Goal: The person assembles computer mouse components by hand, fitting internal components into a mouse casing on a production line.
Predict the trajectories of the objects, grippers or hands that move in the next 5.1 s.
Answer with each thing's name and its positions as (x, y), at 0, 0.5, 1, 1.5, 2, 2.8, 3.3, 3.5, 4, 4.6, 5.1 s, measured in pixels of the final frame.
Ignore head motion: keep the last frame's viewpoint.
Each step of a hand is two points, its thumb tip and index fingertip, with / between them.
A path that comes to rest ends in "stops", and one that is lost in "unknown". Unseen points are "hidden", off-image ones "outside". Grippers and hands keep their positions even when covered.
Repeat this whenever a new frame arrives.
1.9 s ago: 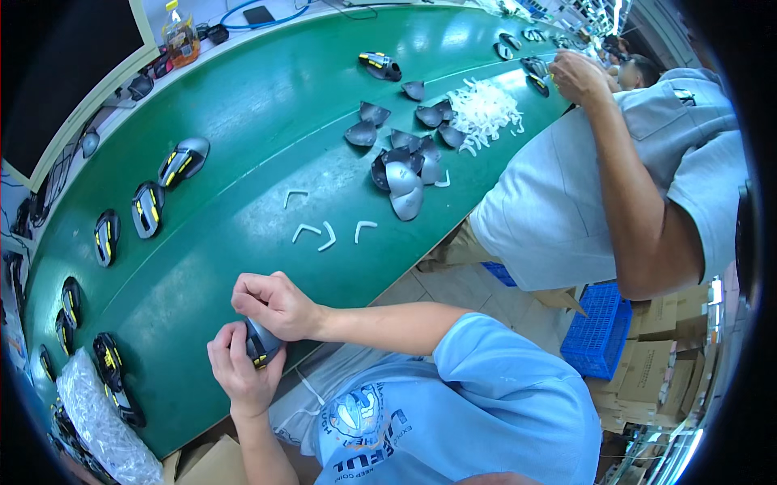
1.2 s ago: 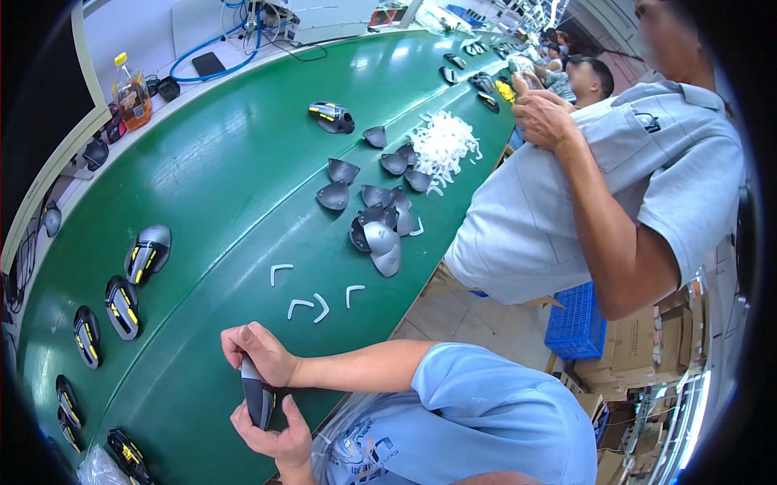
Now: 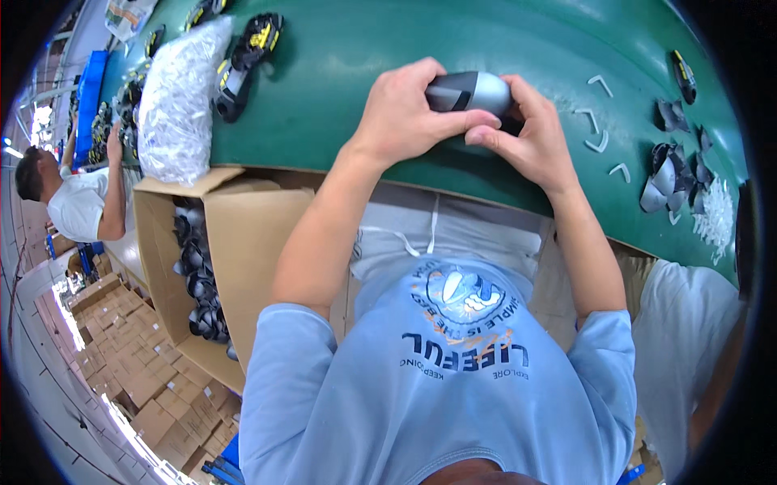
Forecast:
gray and black mouse with yellow accents: (467, 95) (470, 113) (459, 117) (468, 110) outside outside outside outside outside outside hidden
gray and black mouse with yellow accents: outside outside outside outside outside outside (445, 131) (447, 135) (454, 132) (430, 142) (448, 140)
curved gray mouse cover: hidden hidden hidden hidden hidden (647, 109) (474, 127) (471, 133) (494, 118) (474, 143) (478, 139)
left hand: (482, 125)/(441, 88) (450, 102)/(471, 98) (472, 144)/(442, 96) (471, 132)/(453, 85) (532, 4)/outside outside (451, 153)/(450, 96) (449, 156)/(449, 101) (452, 154)/(450, 99) (443, 161)/(444, 109) (454, 165)/(453, 109)
right hand: (465, 132)/(489, 83) (504, 111)/(482, 103) (501, 130)/(496, 93) (495, 126)/(493, 86) (539, 135)/(543, 110) (641, 115)/(648, 104) (482, 111)/(482, 83) (474, 152)/(467, 109) (491, 138)/(489, 92) (471, 162)/(466, 114) (482, 164)/(476, 115)

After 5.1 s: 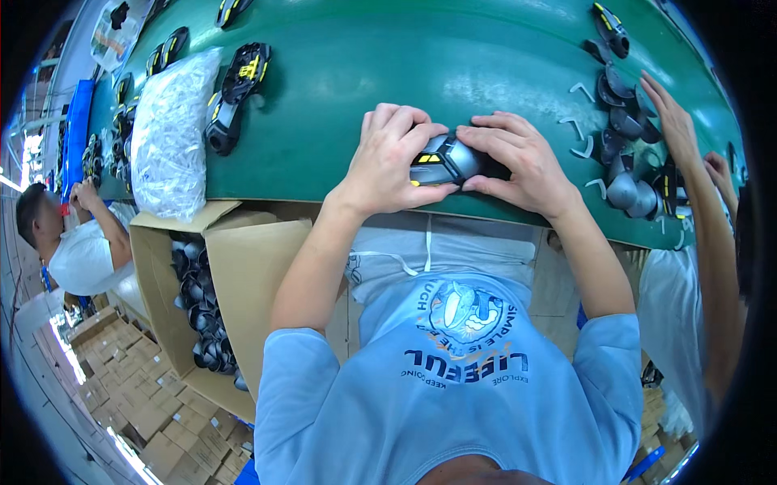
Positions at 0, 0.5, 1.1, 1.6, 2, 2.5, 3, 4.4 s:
gray and black mouse with yellow accents: (437, 161) (461, 169) (473, 168) (436, 167) (426, 170) (414, 154) (421, 147) (415, 168)
curved gray mouse cover: (467, 159) (486, 167) (492, 137) (461, 154) (468, 167) (492, 179) (469, 129) (446, 161)
left hand: (445, 186)/(441, 131) (465, 189)/(473, 143) (501, 202)/(462, 172) (463, 185)/(440, 154) (445, 201)/(428, 136) (441, 181)/(401, 118) (444, 166)/(405, 119) (431, 189)/(412, 133)
right hand: (472, 183)/(464, 135) (476, 125)/(462, 136) (529, 80)/(481, 126) (474, 128)/(460, 104) (473, 148)/(454, 134) (480, 201)/(467, 146) (488, 141)/(465, 87) (455, 184)/(444, 135)

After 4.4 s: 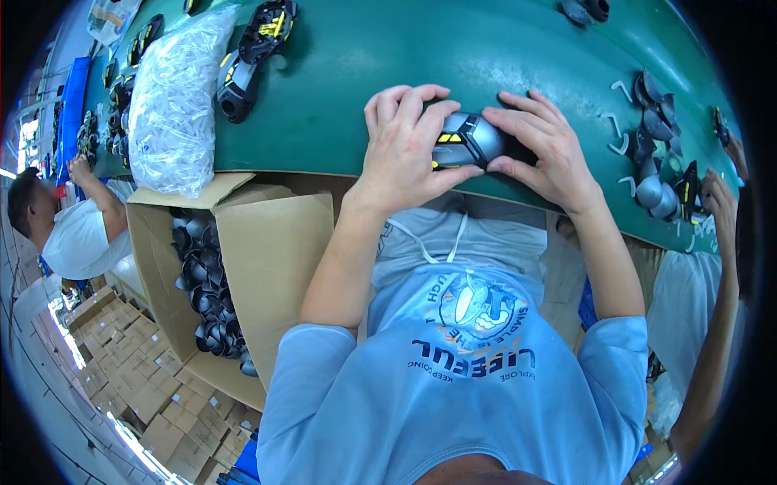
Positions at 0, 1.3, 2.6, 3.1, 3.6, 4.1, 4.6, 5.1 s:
gray and black mouse with yellow accents: (459, 142) (530, 183) (502, 129) (504, 127) outside outside stops
curved gray mouse cover: (488, 138) hidden (529, 131) (531, 130) outside outside stops
gray and black mouse with yellow accents: (595, 7) (595, 7) (595, 7) (595, 7) (595, 7) outside (486, 129) (477, 142)
curved gray mouse cover: (574, 12) (574, 12) (574, 12) (574, 12) (574, 12) outside (522, 124) (509, 135)
left hand: (470, 166)/(455, 105) (529, 192)/(507, 159) (500, 155)/(463, 103) (491, 147)/(447, 104) outside outside (465, 154)/(474, 96) (473, 162)/(472, 107)
right hand: (495, 162)/(489, 111) (569, 114)/(515, 130) (500, 170)/(517, 121) (495, 164)/(517, 117) (531, 15)/outside (566, 11)/(555, 11) (527, 96)/(518, 77) (509, 155)/(495, 106)

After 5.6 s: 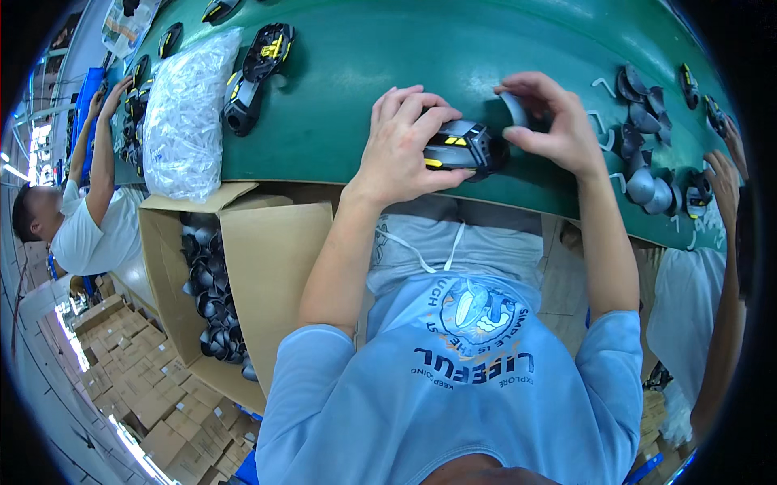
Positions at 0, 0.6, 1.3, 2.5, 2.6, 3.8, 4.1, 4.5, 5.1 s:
gray and black mouse with yellow accents: (460, 148) (456, 144) (452, 144) (516, 162) (526, 156) (504, 131) (497, 139) (500, 135) (524, 138)
curved gray mouse cover: (515, 110) (490, 145) (486, 145) (538, 143) (544, 135) (528, 136) (523, 146) (525, 139) (533, 119)
left hand: (460, 169)/(454, 115) (459, 171)/(453, 116) (459, 172)/(452, 115) (510, 171)/(492, 156) (516, 167)/(498, 152) (511, 168)/(470, 108) (507, 172)/(468, 116) (510, 164)/(467, 112) (487, 106)/(500, 125)
right hand: (510, 135)/(504, 91) (494, 175)/(493, 128) (486, 180)/(479, 123) (559, 102)/(511, 128) (566, 94)/(521, 126) (559, 125)/(524, 101) (486, 194)/(514, 140) (491, 175)/(517, 139) (536, 144)/(520, 123)

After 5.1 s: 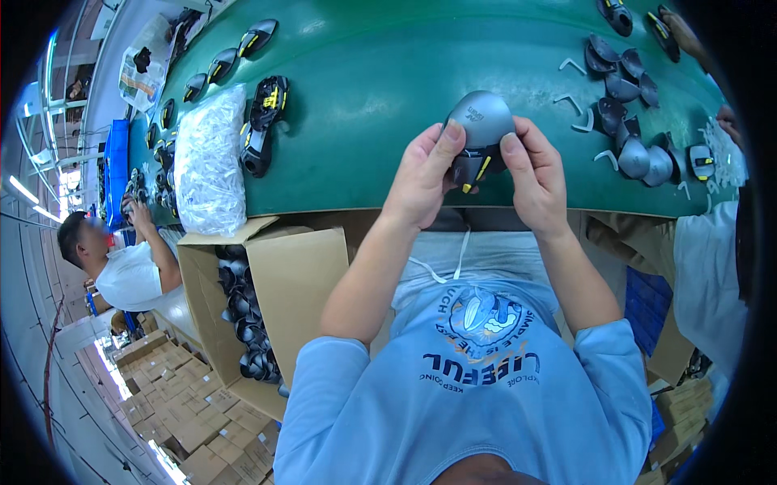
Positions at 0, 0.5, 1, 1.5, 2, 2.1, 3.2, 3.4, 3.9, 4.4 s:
gray and black mouse with yellow accents: (476, 137) (466, 138) outside (303, 13) stops
curved gray mouse cover: (481, 118) (488, 119) outside (316, 3) stops
gray and black mouse with yellow accents: (271, 98) (271, 98) (271, 98) (262, 96) (370, 115) (395, 101) (439, 162) (441, 160) (442, 162) (457, 155)
curved gray mouse cover: (657, 166) (657, 166) (657, 166) (657, 166) (657, 166) (660, 164) (471, 156) (470, 153) (472, 153) (502, 141)
left hand: (446, 116)/(474, 130) (469, 141)/(454, 129) outside/(372, 0) (321, 99)/(278, 86) (362, 101)/(358, 106) (400, 92)/(381, 96) (462, 182)/(448, 129) (462, 182)/(445, 130) (463, 185)/(444, 131) (486, 182)/(453, 129)
right hand: (501, 140)/(485, 124) (512, 141)/(490, 123) (494, 203)/(484, 180) (506, 214)/(500, 197) (644, 179)/(648, 167) (642, 172)/(653, 158) (480, 178)/(461, 134) (480, 177)/(464, 129) (484, 179)/(470, 131) (512, 88)/(481, 105)

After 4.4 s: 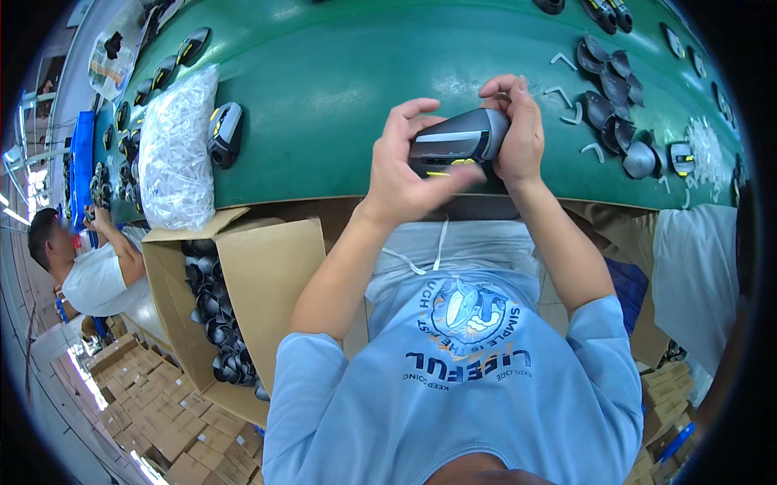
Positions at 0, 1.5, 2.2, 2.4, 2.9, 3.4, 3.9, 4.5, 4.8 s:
gray and black mouse with yellow accents: (456, 142) (469, 128) (454, 144) (455, 143) outside outside stops
curved gray mouse cover: (499, 131) (490, 120) (476, 140) (476, 139) outside outside stops
gray and black mouse with yellow accents: (549, 5) (549, 5) (549, 5) (549, 5) (549, 5) outside outside outside (431, 2)
curved gray mouse cover: hidden hidden (598, 111) (598, 111) (598, 111) (591, 112) (582, 110) (539, 133) (537, 144)
left hand: (481, 172)/(446, 116) (481, 154)/(442, 114) (472, 166)/(434, 125) (471, 165)/(434, 127) outside outside (438, 6)/outside (460, 11)/outside outside/(440, 5)
right hand: (508, 80)/(474, 95) (484, 154)/(483, 108) (463, 183)/(473, 129) (463, 178)/(475, 129) (479, 156)/(481, 115) (581, 119)/(596, 109) (597, 101)/(577, 88) (555, 120)/(531, 111) (543, 127)/(528, 112)

